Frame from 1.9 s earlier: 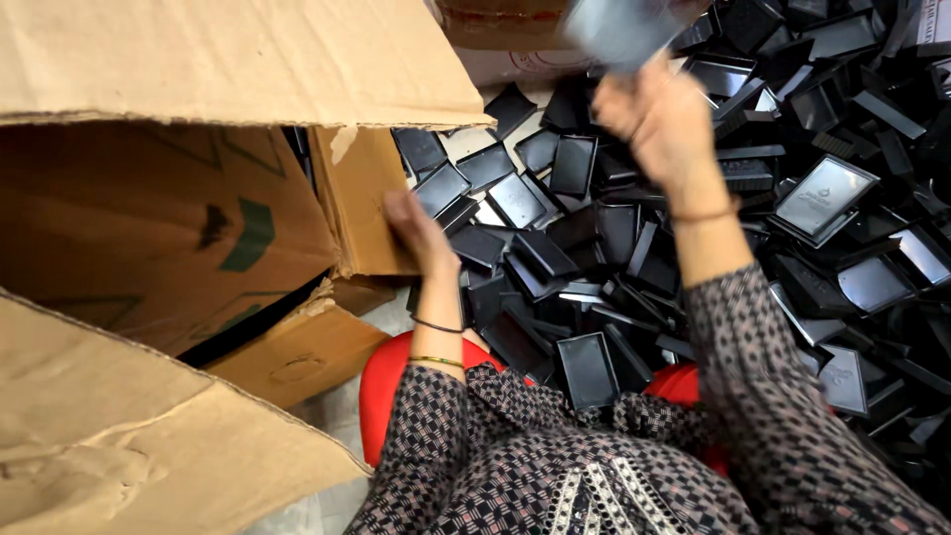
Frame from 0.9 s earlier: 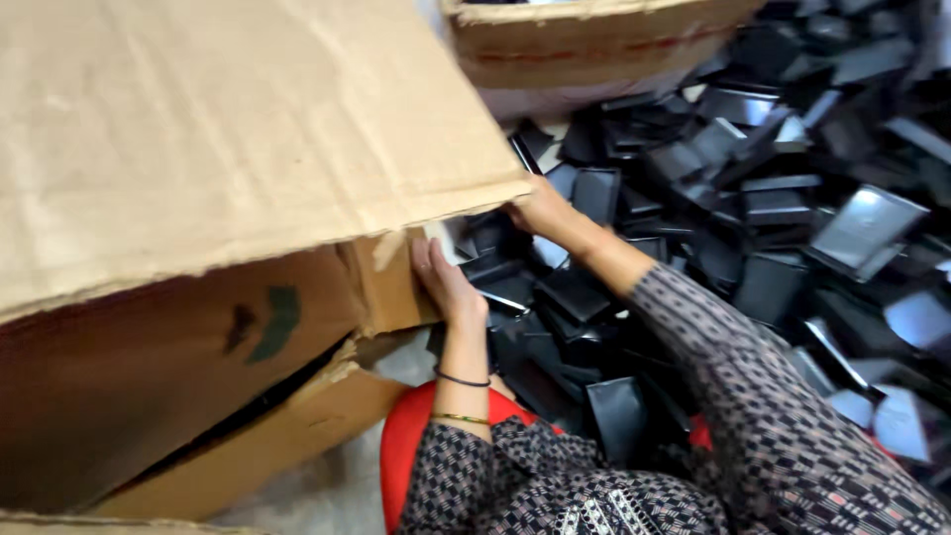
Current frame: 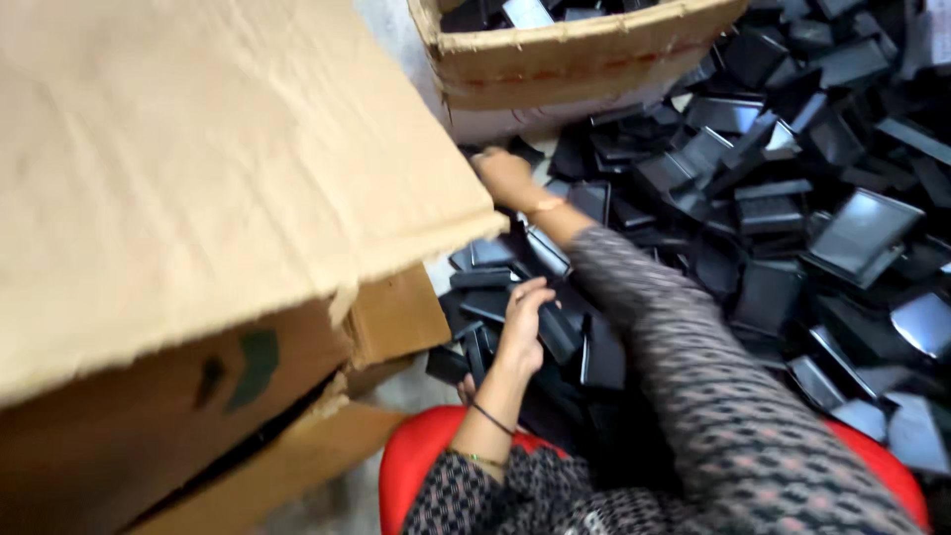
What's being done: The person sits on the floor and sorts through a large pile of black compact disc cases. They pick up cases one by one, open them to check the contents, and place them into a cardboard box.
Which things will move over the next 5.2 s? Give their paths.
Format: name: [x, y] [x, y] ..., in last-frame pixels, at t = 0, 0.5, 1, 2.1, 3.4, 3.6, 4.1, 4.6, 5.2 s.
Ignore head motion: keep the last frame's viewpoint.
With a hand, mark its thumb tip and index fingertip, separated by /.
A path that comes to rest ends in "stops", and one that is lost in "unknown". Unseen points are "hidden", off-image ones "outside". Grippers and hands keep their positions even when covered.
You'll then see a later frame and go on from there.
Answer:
black plastic case: [554, 330] [549, 322] [531, 299] [522, 295] [593, 366] [564, 404] [574, 431] [559, 460] [578, 441]
left hand: [546, 290]/[544, 277] [528, 279]/[523, 271] [486, 251]/[508, 254] [493, 244]/[512, 253] [581, 359]/[585, 362] [553, 381]/[555, 376] [519, 369]/[562, 351] [497, 380]/[535, 400] [561, 395]/[535, 410]
right hand: [472, 175]/[475, 161] [488, 214]/[472, 175] [797, 318]/[830, 265] [660, 229]/[682, 199] [620, 372]/[639, 337] [582, 434]/[589, 379] [590, 473]/[595, 412] [556, 516]/[564, 454] [608, 472]/[597, 436]

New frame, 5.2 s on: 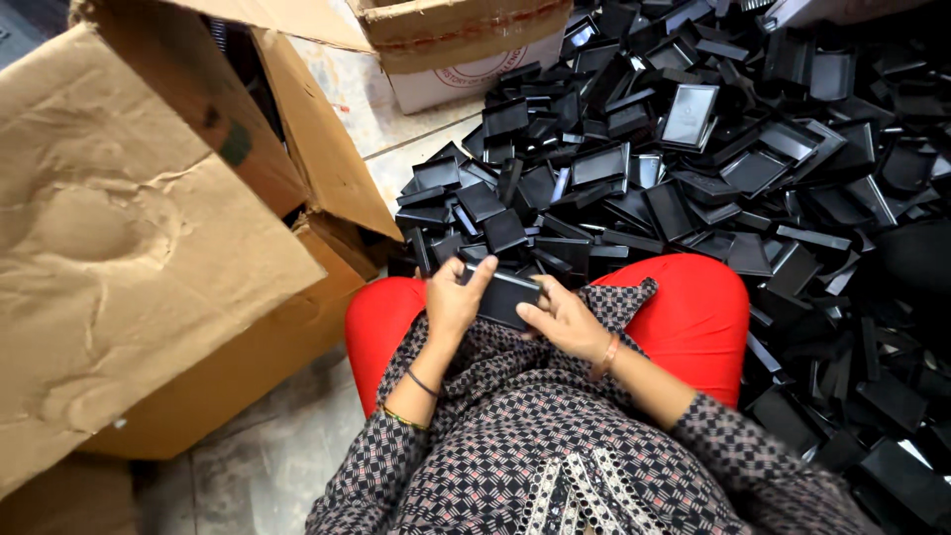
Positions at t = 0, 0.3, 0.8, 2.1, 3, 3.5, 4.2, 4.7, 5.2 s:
black plastic case: [504, 297] [501, 129] hidden hidden hidden hidden hidden hidden hidden
black plastic case: hidden hidden hidden [417, 338] [466, 345] [543, 319] [546, 291] [507, 87] hidden
brown cardboard box flap: [327, 141] [327, 141] [327, 141] [327, 141] [327, 141] [327, 141] [327, 141] [327, 141] [356, 134]
left hand: [487, 264]/[472, 286] [452, 266]/[456, 276] [456, 277]/[469, 287] [374, 302]/[415, 282] [439, 297]/[470, 294] [504, 279]/[539, 279] [547, 271]/[523, 279] [421, 241]/[423, 245] [375, 210]/[384, 204]
right hand: [522, 307]/[518, 291] [516, 143]/[512, 145] [490, 236]/[522, 205] [425, 237]/[434, 210] [522, 234]/[540, 206] [544, 333]/[545, 300] [559, 310]/[562, 296] [533, 115]/[526, 103] [408, 289]/[406, 284]

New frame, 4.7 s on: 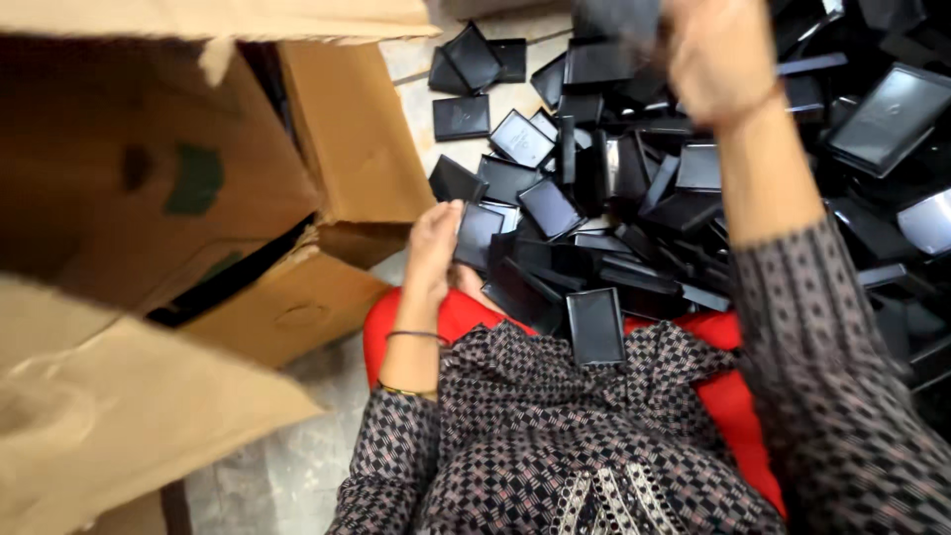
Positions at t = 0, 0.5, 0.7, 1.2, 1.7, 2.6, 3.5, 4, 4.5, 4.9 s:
black plastic case: hidden hidden hidden hidden hidden hidden [542, 210] [545, 183] [545, 180] [538, 179]
brown cardboard box flap: [354, 134] [390, 121] [375, 121] [368, 116] [342, 121] [332, 130] stops
left hand: [458, 209]/[459, 210] [404, 169]/[416, 149] [414, 169]/[426, 149] [412, 171]/[416, 157] [397, 163]/[410, 168] [508, 158]/[506, 152] [540, 154]/[548, 156] [488, 137]/[547, 139] [476, 143]/[533, 138] [471, 144]/[530, 137]
right hand: [645, 71]/[640, 49] [435, 247]/[433, 238] [433, 231]/[433, 218] [454, 187]/[457, 166] [575, 182]/[577, 153] [575, 63]/[574, 54] [623, 154]/[637, 134] [561, 194]/[572, 172] [532, 213]/[561, 162] [540, 211]/[555, 171]

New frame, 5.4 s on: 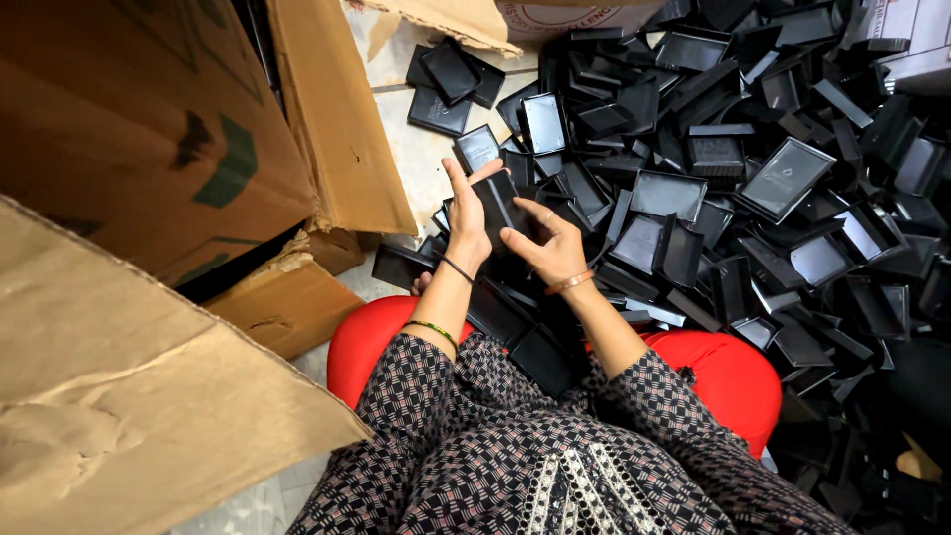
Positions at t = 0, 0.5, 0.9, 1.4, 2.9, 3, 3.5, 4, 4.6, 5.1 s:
black plastic case: [501, 205] [504, 200] [530, 215] [580, 25] hidden hidden hidden hidden hidden hidden
black plastic case: hidden hidden hidden hidden [497, 227] [507, 235] [504, 229] [506, 223] [499, 212] [573, 77]
left hand: [445, 161]/[501, 162] [499, 178]/[497, 150] [500, 161]/[501, 181] [443, 150]/[468, 162] [493, 174]/[500, 181] [517, 185]/[523, 188] [487, 165]/[515, 183] [466, 165]/[517, 174] [450, 163]/[491, 181] [434, 158]/[477, 170]
right hand: [504, 236]/[515, 202] [521, 215]/[522, 196] [539, 217]/[540, 187] [577, 95]/[602, 88] [621, 157]/[623, 161] [617, 162]/[624, 168] [572, 198]/[582, 163] [538, 229]/[553, 199] [512, 250]/[523, 219] [559, 145]/[562, 127]

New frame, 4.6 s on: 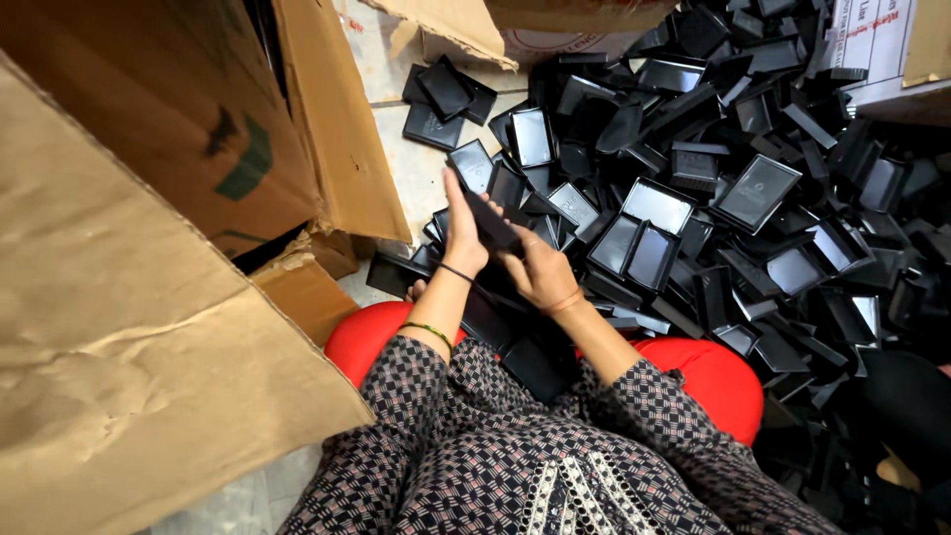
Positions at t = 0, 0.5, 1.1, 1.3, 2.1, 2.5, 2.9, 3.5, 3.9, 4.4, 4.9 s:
black plastic case: [490, 223] [561, 96] hidden hidden hidden hidden hidden hidden hidden hidden hidden
black plastic case: hidden hidden hidden [557, 168] [497, 243] [492, 228] [492, 242] [508, 237] hidden hidden hidden
black plastic case: hidden hidden hidden hidden hidden hidden hidden hidden hidden [539, 124] [524, 202]
left hand: [444, 175]/[483, 194] [429, 170]/[469, 183] [457, 178]/[482, 192] [515, 197]/[507, 190] [448, 177]/[494, 194] [442, 170]/[494, 190] [436, 178]/[496, 194] [456, 170]/[484, 201] [441, 179]/[476, 189] [459, 193]/[484, 205] [480, 188]/[514, 205]
right hand: [504, 259]/[514, 229] [548, 159]/[551, 142] [589, 122]/[595, 111] [570, 171]/[579, 179] [559, 170]/[577, 106] [502, 245]/[507, 210] [498, 280]/[505, 222] [523, 215]/[530, 203] outside/[559, 6] [555, 122]/[562, 82] [532, 224]/[549, 187]

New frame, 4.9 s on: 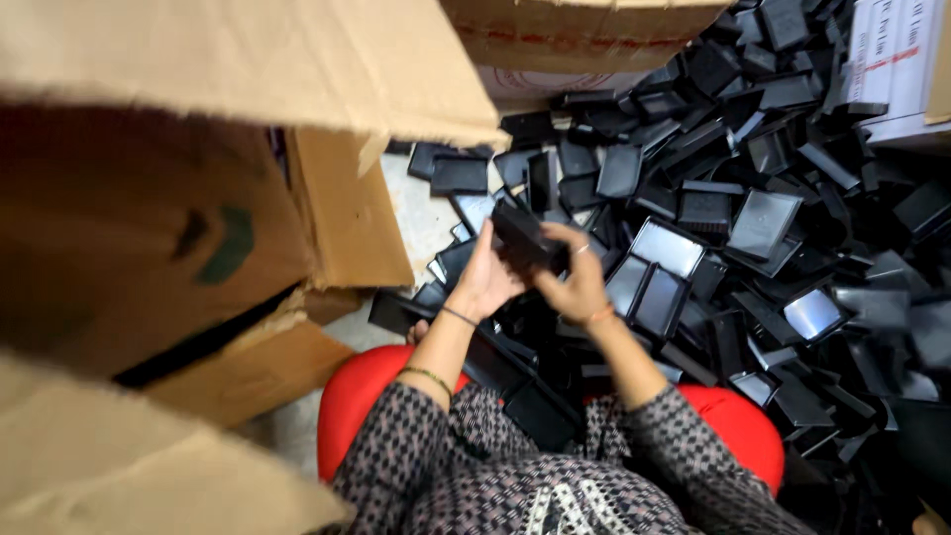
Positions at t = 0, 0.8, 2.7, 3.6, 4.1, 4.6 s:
black plastic case: hidden hidden hidden [502, 274] [503, 294] [528, 246]
left hand: [486, 224]/[520, 240] [469, 207]/[480, 202] [439, 211]/[476, 218] [482, 242]/[503, 224] [502, 275]/[500, 263] [512, 237]/[524, 237]
right hand: [537, 263]/[555, 226] [505, 274]/[528, 241] [619, 52]/[604, 60] [604, 134]/[624, 118] [611, 167]/[617, 165] [535, 276]/[563, 235]

